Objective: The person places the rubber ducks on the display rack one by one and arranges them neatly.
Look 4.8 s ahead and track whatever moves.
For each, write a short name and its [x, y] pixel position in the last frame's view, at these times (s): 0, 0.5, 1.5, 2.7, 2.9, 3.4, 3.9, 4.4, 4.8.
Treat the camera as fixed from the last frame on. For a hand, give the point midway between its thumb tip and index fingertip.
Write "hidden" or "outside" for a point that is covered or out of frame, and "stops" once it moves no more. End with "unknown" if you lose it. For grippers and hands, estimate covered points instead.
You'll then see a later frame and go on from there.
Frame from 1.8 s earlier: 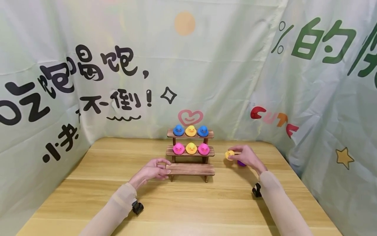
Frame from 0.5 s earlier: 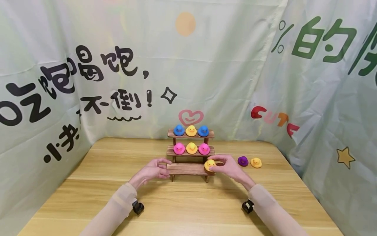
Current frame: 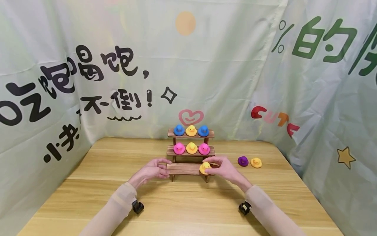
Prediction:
yellow rubber duck: [205, 168] [197, 167] [184, 167] [178, 167] stops
right hand: [207, 167] [199, 166] [185, 167] [178, 167] [178, 167] [178, 166] [185, 164] [197, 166] [209, 165]

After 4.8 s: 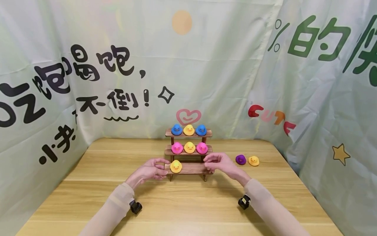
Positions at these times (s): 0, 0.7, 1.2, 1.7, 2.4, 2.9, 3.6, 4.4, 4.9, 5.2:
purple rubber duck: [240, 159] [240, 159] [240, 159] [240, 158] [237, 162] [235, 161] [228, 158] [217, 165] [210, 168] [205, 168]
right hand: [207, 164] [227, 160] [236, 156] [243, 157] [239, 160] [238, 161] [230, 159] [219, 164] [211, 166] [207, 167]

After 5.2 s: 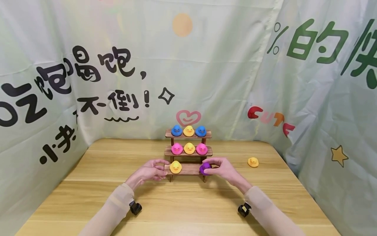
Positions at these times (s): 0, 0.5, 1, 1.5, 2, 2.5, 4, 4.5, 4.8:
purple rubber duck: [205, 169] [196, 169] [191, 168] stops
right hand: [206, 168] [198, 168] [192, 167] [190, 167] [189, 167] [190, 167] [212, 161] [223, 162] [231, 163]

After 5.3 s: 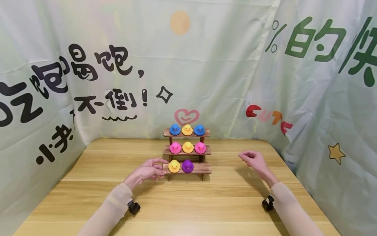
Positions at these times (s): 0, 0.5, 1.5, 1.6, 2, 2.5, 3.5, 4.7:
yellow rubber duck: [251, 160] [251, 160] [251, 161] [250, 161] [250, 161] [247, 158] [234, 155] [217, 163]
right hand: [243, 157] [252, 154] [252, 159] [252, 159] [252, 160] [250, 156] [238, 154] [220, 162]

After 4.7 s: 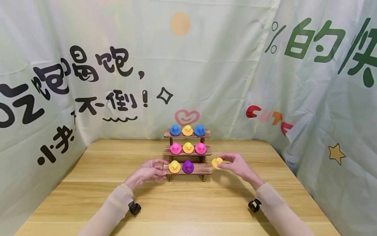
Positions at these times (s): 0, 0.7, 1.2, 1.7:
yellow rubber duck: [217, 163] [210, 165] [203, 167] [201, 167]
right hand: [220, 162] [213, 164] [207, 166] [203, 168]

